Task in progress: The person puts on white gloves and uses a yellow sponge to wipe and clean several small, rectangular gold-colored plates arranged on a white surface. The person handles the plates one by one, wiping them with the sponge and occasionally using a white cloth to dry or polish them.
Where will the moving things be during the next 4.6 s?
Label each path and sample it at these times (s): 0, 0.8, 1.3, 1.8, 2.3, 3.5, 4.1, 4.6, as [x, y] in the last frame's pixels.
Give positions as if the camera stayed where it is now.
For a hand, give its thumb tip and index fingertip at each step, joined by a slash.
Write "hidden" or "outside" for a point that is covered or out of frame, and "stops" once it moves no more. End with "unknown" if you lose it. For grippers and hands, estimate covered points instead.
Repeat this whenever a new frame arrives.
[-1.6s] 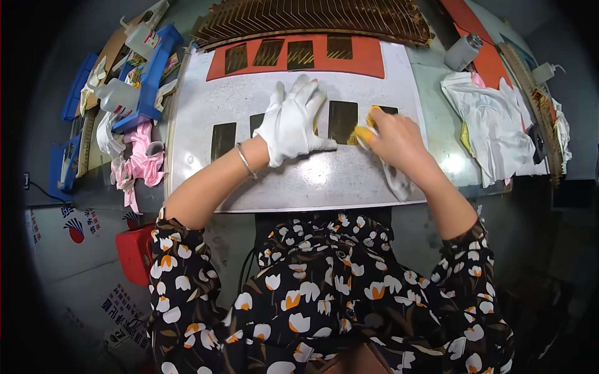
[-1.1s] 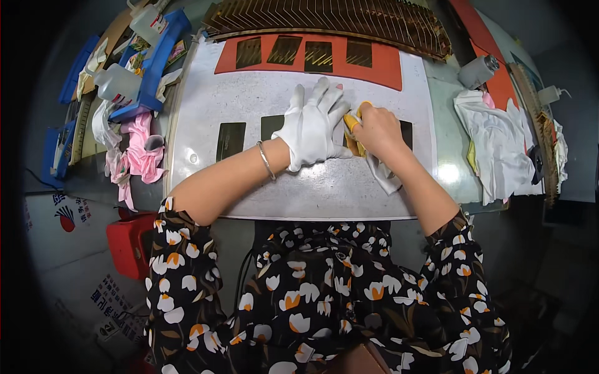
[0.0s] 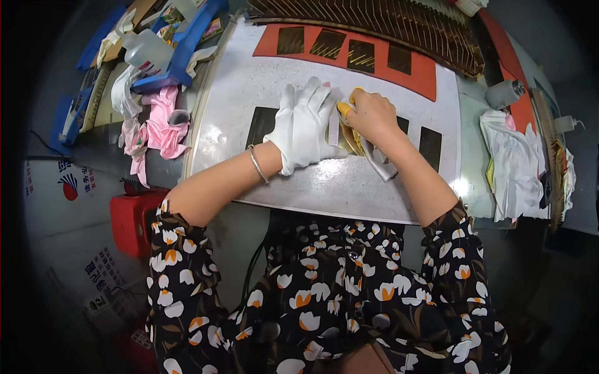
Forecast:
white wiping cloth: [378, 161] [368, 211] [352, 158] [341, 186] hidden hidden [351, 218] [410, 222]
left hand: [338, 150]/[334, 95] [324, 156]/[336, 97] [301, 150]/[296, 96] [298, 152]/[301, 98] [275, 155]/[281, 91] [245, 158]/[261, 97] [263, 141]/[269, 100] [267, 155]/[264, 110]
right hand: [347, 111]/[358, 109] [342, 167]/[358, 165] [316, 110]/[326, 105] [302, 131]/[315, 128] [302, 175]/[318, 168] [258, 164]/[273, 160] [341, 208]/[353, 203] [404, 206]/[407, 203]

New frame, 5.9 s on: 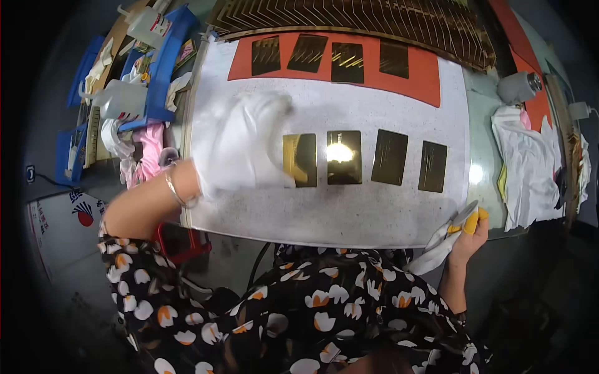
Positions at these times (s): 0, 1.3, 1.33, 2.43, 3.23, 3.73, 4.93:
white wiping cloth: [440, 245] [446, 237] stops
rectangular gold plate: [299, 160] outside outside hidden hidden hidden hidden
rectangular gold plate: [343, 157] [343, 157] [343, 157] [348, 154] [349, 157] [346, 155] outside
left hand: [270, 158]/[275, 91] outside outside [338, 175]/[339, 121] [336, 176]/[340, 127] [337, 177]/[343, 130] outside

